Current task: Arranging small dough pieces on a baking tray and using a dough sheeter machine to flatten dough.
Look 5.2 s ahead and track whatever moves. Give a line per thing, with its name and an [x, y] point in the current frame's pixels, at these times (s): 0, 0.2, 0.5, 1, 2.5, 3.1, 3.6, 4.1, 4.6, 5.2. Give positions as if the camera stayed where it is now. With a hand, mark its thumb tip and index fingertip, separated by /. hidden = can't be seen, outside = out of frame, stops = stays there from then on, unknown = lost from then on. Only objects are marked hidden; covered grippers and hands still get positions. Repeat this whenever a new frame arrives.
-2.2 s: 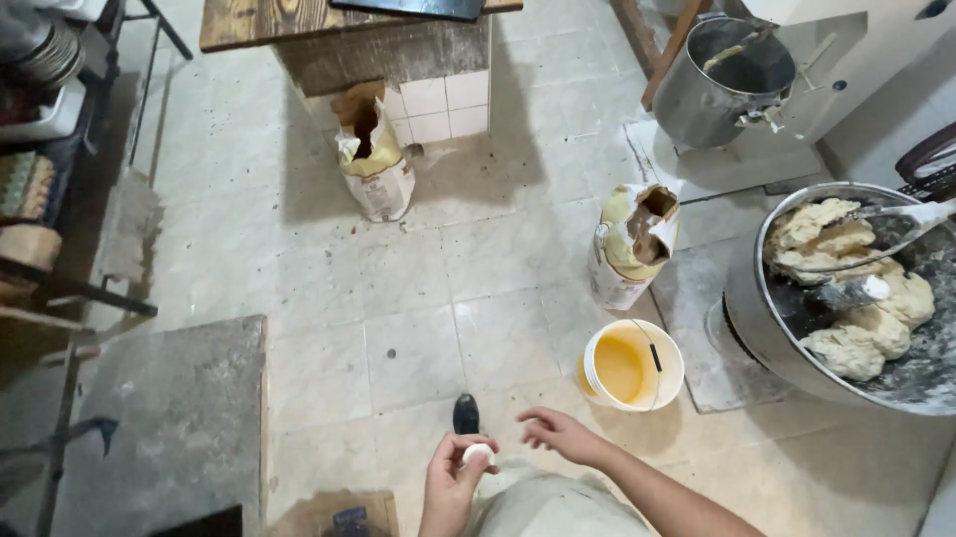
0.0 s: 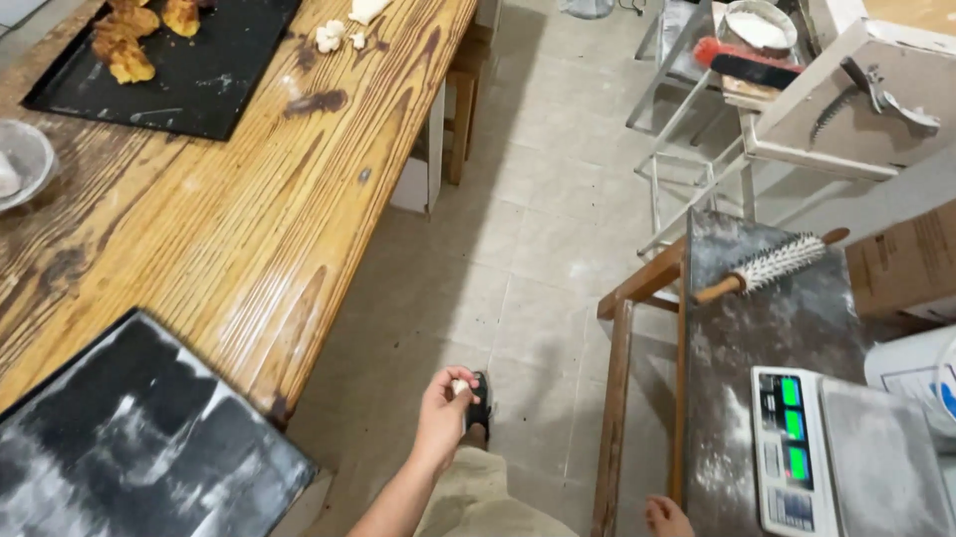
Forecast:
small dough lump: [460, 388] [456, 258] [420, 131] [350, 102] stops
left hand: [467, 392]/[470, 378] [449, 246]/[461, 247] [413, 115]/[422, 118] [368, 108]/[347, 90] outside outside outside unknown

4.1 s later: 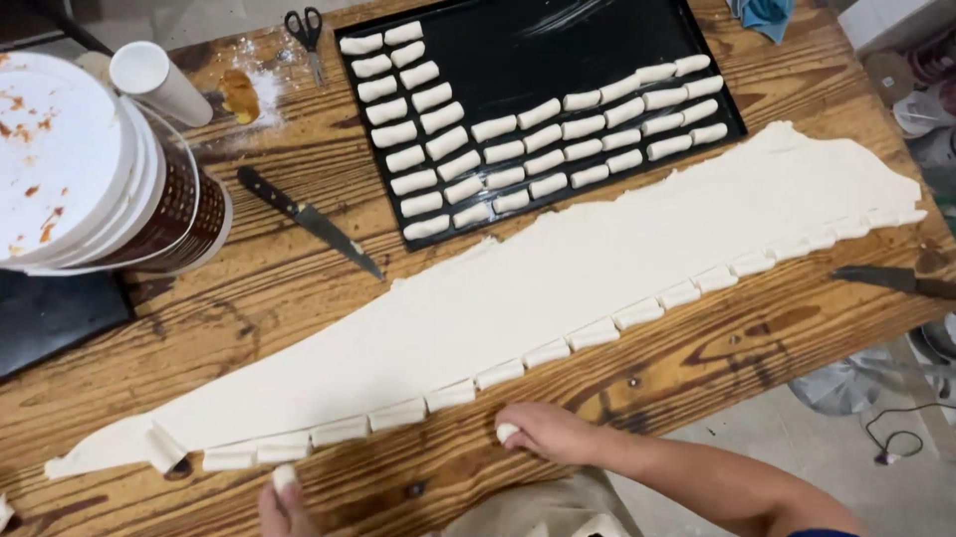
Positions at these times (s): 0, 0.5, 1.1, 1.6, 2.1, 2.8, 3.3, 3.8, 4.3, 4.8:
small dough roll: [428, 226] [498, 82] [500, 104] [483, 113] stops
small dough roll: [509, 433] [557, 91] [527, 99] stops
small dough roll: [161, 447] [161, 447] [161, 447] [161, 447] [161, 447] [197, 489] [218, 510] [238, 531] outside outside
small dough roll: [229, 459] [229, 459] [229, 459] [229, 459] [229, 459] [204, 473] outside [352, 508] [379, 518] [404, 527]
right hand: [504, 439]/[497, 428] [553, 100]/[551, 89] [529, 97]/[520, 83] [544, 353]/[528, 350] outside/[217, 497] [188, 498]/[196, 471] outside/[203, 523] [348, 516]/[341, 493] [379, 530]/[357, 498] [408, 528]/[387, 512]

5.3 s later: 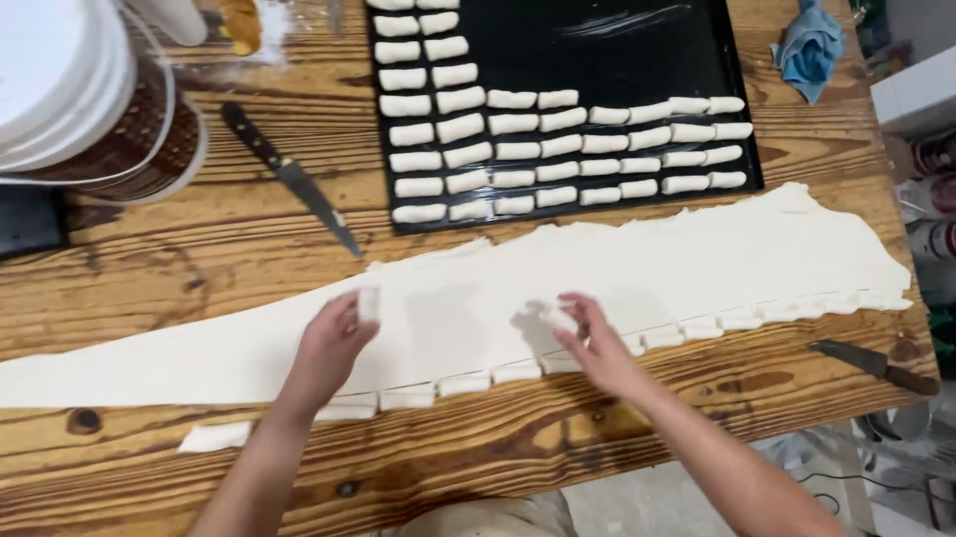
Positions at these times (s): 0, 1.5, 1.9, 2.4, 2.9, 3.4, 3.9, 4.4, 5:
small dough roll: [367, 304] hidden hidden hidden hidden hidden hidden [598, 95] [598, 95]
small dough roll: [562, 319] hidden hidden hidden hidden hidden hidden [640, 92] [640, 92]
small dough roll: [215, 437] [215, 437] [227, 437] [238, 446] [234, 504] [243, 470] [248, 475] [252, 479] [694, 79]
small dough roll: [301, 419] [301, 419] [285, 426] [272, 429] [348, 501] [334, 480] [378, 463] [423, 446] [736, 89]
left hand: [378, 328]/[370, 289] [492, 430]/[500, 406] [241, 473]/[224, 438] [250, 464]/[249, 447] [225, 536]/[223, 514] [242, 475]/[231, 457] [248, 422]/[212, 381] [255, 478]/[264, 474] [683, 89]/[690, 77]
right hand: [559, 331]/[560, 296] [546, 358]/[543, 336] [296, 486]/[281, 442] [240, 462]/[253, 433] [338, 524]/[324, 495] [307, 506]/[298, 484] [264, 507]/[245, 473] [423, 457]/[415, 453] [743, 94]/[744, 81]

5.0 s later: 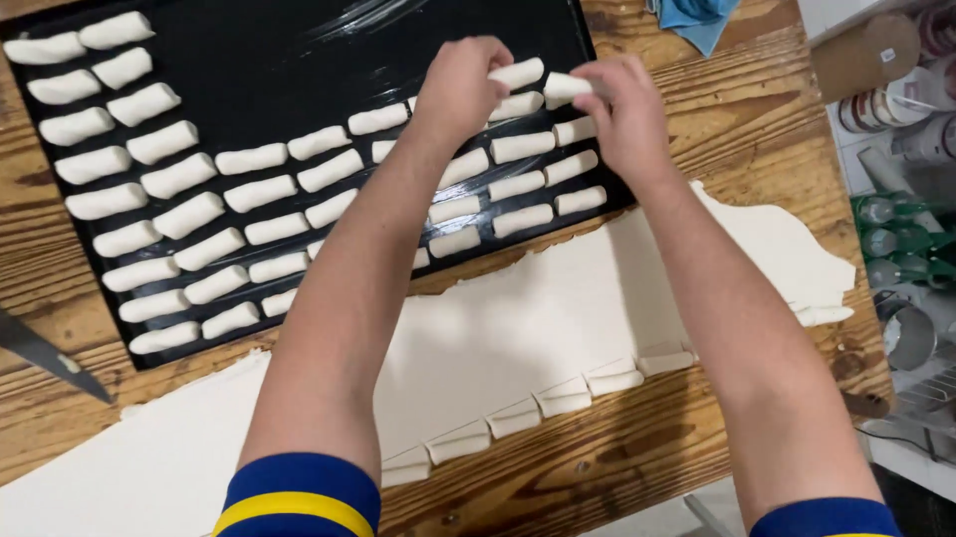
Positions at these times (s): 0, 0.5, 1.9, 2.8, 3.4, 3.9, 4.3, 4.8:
small dough roll: [568, 87] [549, 69] hidden hidden [567, 71] stops
small dough roll: hidden hidden outside outside outside [252, 123] [272, 131] hidden
small dough roll: hidden hidden outside outside outside [280, 129] [295, 122] hidden
left hand: [501, 93]/[507, 74] [475, 93]/[481, 89] outside outside outside [232, 138]/[242, 120] [229, 138]/[261, 123] [202, 458]/[204, 435]
right hand: [575, 96]/[571, 77] [572, 64]/[555, 53] outside outside outside/[301, 526] [303, 135]/[281, 118] [309, 116]/[299, 109] [404, 389]/[390, 373]

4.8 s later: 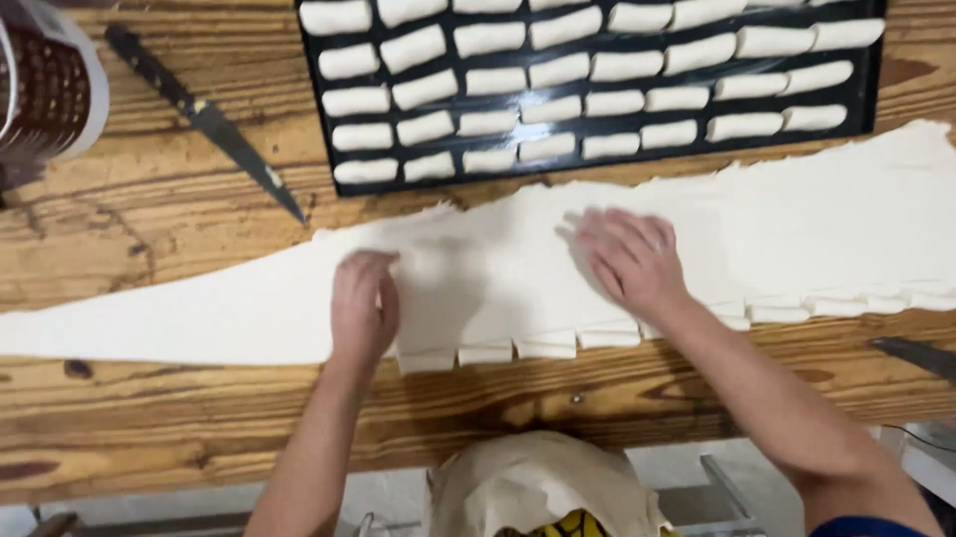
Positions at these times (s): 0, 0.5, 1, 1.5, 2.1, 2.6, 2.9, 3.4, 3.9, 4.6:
small dough roll: [427, 361] [442, 340] [378, 432] [406, 354] [450, 230] [577, 50] outside hidden hidden hidden
small dough roll: [485, 354] [476, 340] [453, 429] [528, 356] [648, 240] hidden hidden hidden hidden hidden
small dough roll: [545, 348] [545, 348] [545, 348] [545, 348] [545, 348] [545, 348] [545, 348] [545, 348] [559, 327] [471, 426]
small dough roll: [608, 337] [608, 337] [608, 337] [608, 337] [608, 337] [608, 337] [608, 337] [608, 337] [593, 323] [575, 408]
left hand: [389, 276]/[398, 254] [453, 362]/[446, 338] [385, 448]/[380, 428] [385, 409]/[363, 377] [464, 257]/[435, 212] unknown
right hand: [586, 256]/[578, 237] [471, 373]/[468, 342] [445, 451]/[447, 420] [426, 435]/[413, 396] [648, 256]/[639, 225] unknown

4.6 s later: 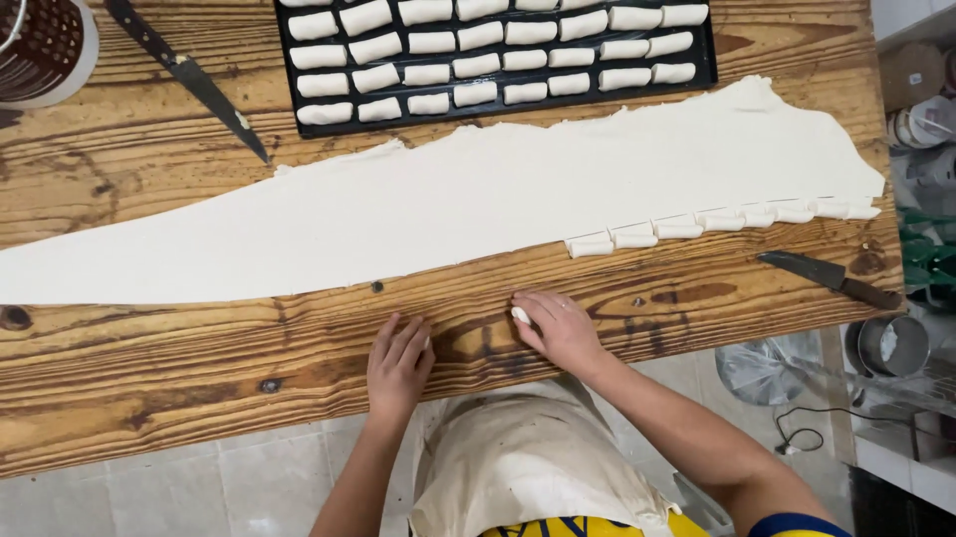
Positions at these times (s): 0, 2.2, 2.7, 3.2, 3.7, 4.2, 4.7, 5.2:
small dough roll: [426, 343] outside outside stops
small dough roll: [521, 315] hidden outside stops
small dough roll: [590, 245] [590, 245] [590, 245] [589, 243] [527, 285] [496, 316] [481, 329] [420, 119]
small dough roll: [635, 237] [635, 237] [635, 237] [629, 235] [577, 281] [591, 317] [595, 326] [557, 85]
left hand: [426, 342]/[429, 326] outside outside [616, 266]/[626, 226] [529, 286]/[536, 273] [501, 316]/[503, 283] [491, 332]/[489, 304] [434, 114]/[427, 101]

